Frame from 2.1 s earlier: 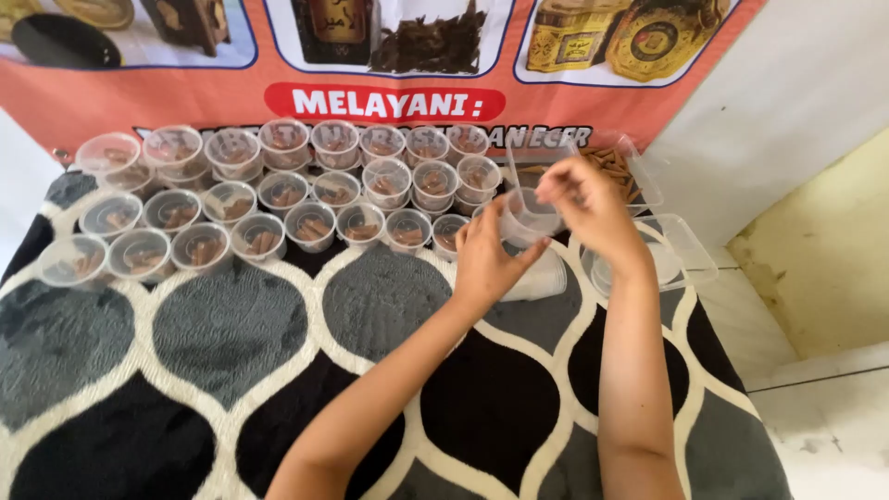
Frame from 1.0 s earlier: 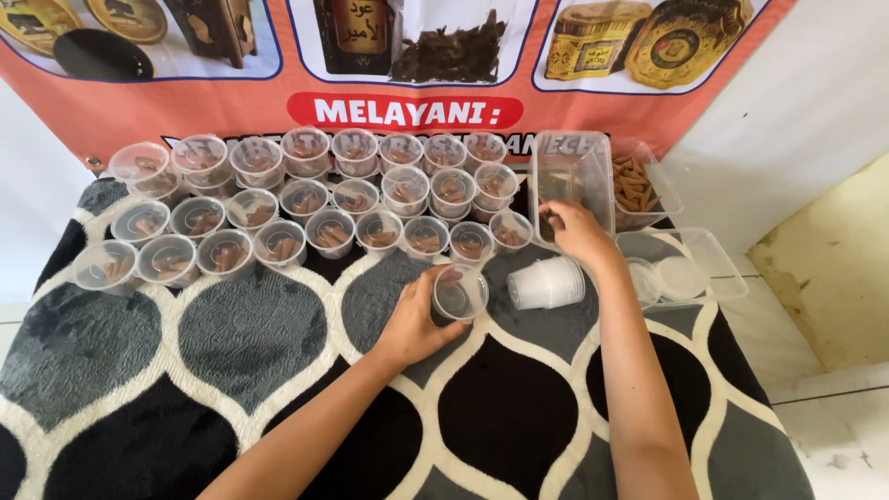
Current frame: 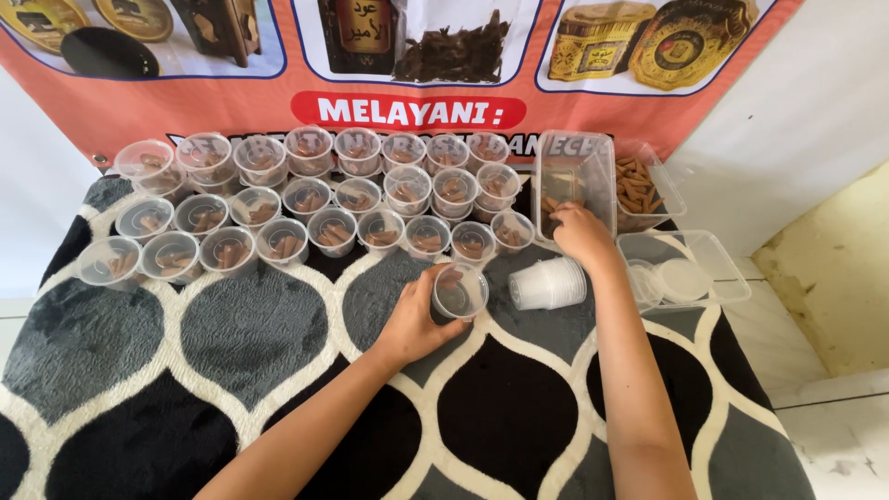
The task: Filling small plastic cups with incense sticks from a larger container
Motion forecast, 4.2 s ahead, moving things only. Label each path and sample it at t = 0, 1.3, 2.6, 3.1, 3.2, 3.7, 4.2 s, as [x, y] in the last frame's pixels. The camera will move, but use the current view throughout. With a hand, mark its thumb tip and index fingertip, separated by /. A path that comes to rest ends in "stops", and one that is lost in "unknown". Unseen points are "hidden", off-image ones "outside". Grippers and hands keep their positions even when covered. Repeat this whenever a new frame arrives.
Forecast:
brown incense cone: [550, 206] [447, 296] [448, 309] stops
left hand: [468, 324]/[451, 270] [455, 336]/[450, 277] stops
right hand: [563, 230]/[550, 221] [485, 291]/[460, 306] [556, 189]/[548, 183] [562, 229]/[541, 215] [563, 234]/[539, 209] [560, 236]/[546, 218] [560, 223]/[546, 217]

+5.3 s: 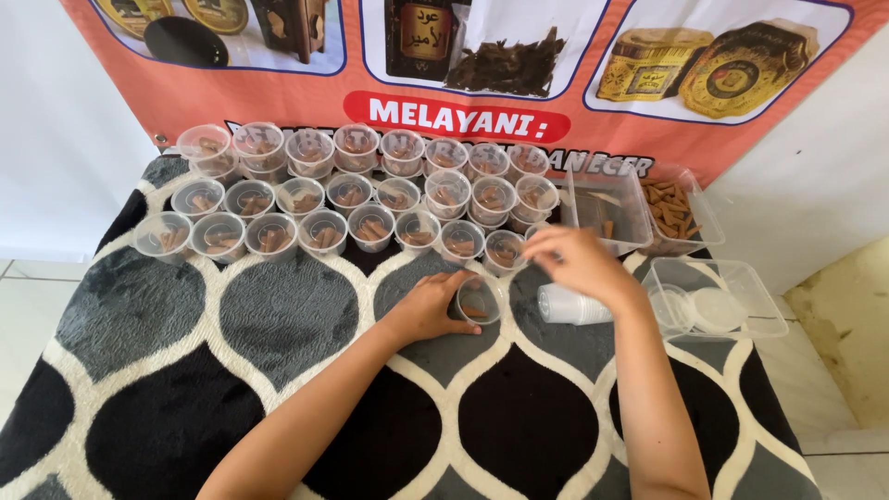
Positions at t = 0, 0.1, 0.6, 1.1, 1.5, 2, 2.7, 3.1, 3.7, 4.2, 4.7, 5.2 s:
brown incense cone: [525, 258] [499, 281] [474, 300] stops
brown incense cone: [607, 228] [607, 228] [607, 228] [607, 228] hidden hidden hidden hidden hidden [602, 229] [587, 217] [490, 290]
right hand: [540, 260]/[521, 265] [524, 286]/[505, 292] [492, 306]/[486, 315] [488, 308]/[482, 317] [557, 242]/[549, 239] [607, 227]/[606, 234] [602, 245]/[596, 231] [600, 252]/[593, 239] [599, 246]/[590, 245] [607, 234]/[592, 231] [592, 237]/[572, 237] [518, 294]/[493, 308]

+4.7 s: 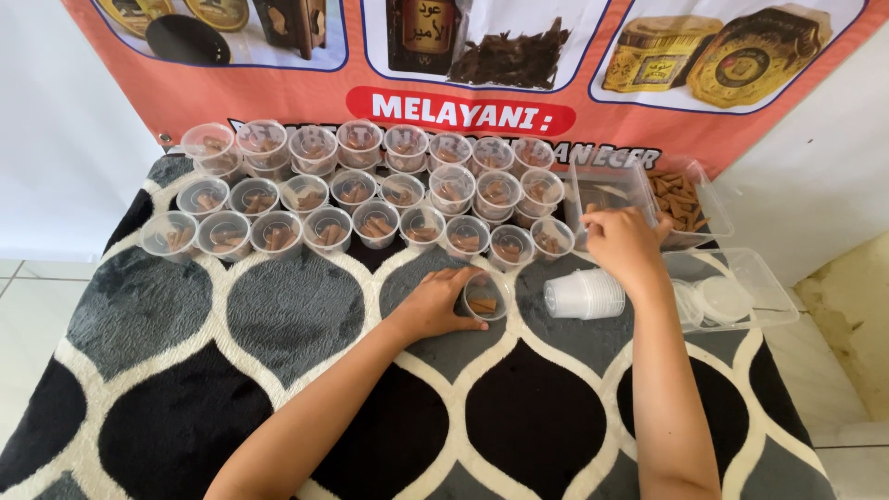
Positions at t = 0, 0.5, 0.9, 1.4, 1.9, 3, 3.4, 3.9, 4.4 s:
brown incense cone: [592, 211] [495, 286] [482, 293] stops
right hand: [597, 231]/[577, 231] [522, 290]/[498, 304] [511, 296]/[486, 307] [513, 300]/[488, 308] [531, 294]/[495, 299] [584, 212]/[601, 247] [583, 215]/[599, 250] [583, 213]/[596, 244] [580, 211]/[593, 244]

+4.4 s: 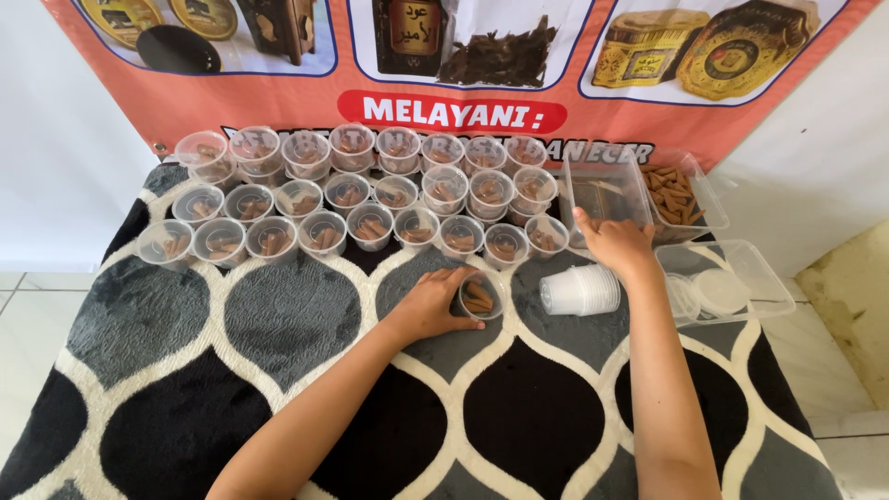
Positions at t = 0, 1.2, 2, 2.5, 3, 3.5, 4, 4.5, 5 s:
brown incense cone: hidden [590, 223] [491, 290] [479, 302] [479, 299] [474, 301] hidden hidden hidden
right hand: [573, 209]/[588, 241] [584, 230]/[580, 225] [493, 286]/[483, 281] [477, 292]/[478, 294] [480, 296]/[477, 295] [540, 228]/[537, 229] [593, 213]/[586, 207] [590, 234]/[575, 218] [582, 244]/[571, 236]

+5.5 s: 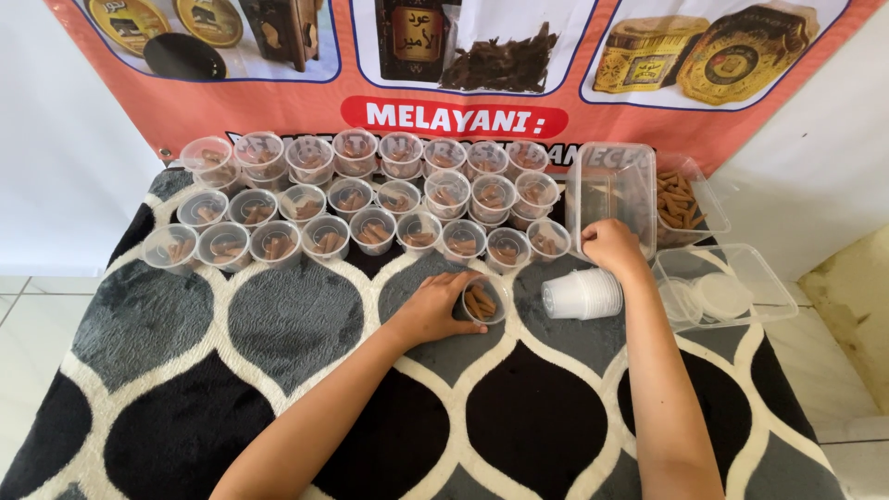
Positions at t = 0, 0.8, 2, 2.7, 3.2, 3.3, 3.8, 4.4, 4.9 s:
brown incense cone: hidden [590, 239] [597, 226] [598, 204] [490, 280] [487, 286] hidden hidden hidden
right hand: [582, 246]/[577, 242] [593, 245]/[581, 243] [594, 235]/[585, 230] [587, 214]/[582, 205] [489, 295]/[477, 279] [485, 298]/[476, 284] [593, 236]/[589, 221] [676, 291]/[679, 280] [683, 276]/[670, 282]

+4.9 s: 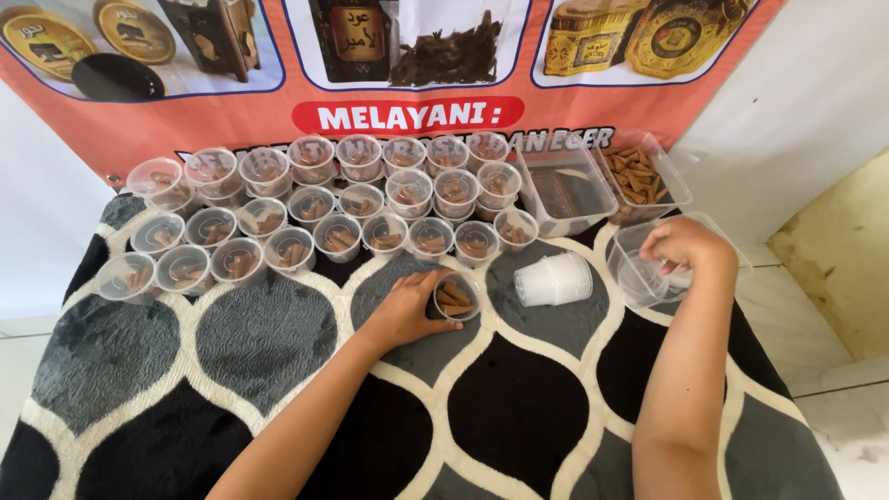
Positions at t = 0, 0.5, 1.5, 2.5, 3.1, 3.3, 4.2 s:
small clear plastic cup: [457, 297] [458, 295] [453, 286] [432, 282] stops
round clear plastic lid: [672, 264] [671, 241] [454, 279] [431, 268] stops
left hand: [459, 329]/[455, 273] [460, 327]/[457, 273] [456, 313]/[447, 259] [423, 260]/[438, 247] [431, 262]/[430, 250] stops
right hand: [651, 252]/[640, 259] [699, 227]/[683, 231] [471, 271]/[458, 261] [431, 278]/[424, 254] [436, 257]/[436, 256] [441, 258]/[437, 253] [437, 268]/[432, 253]

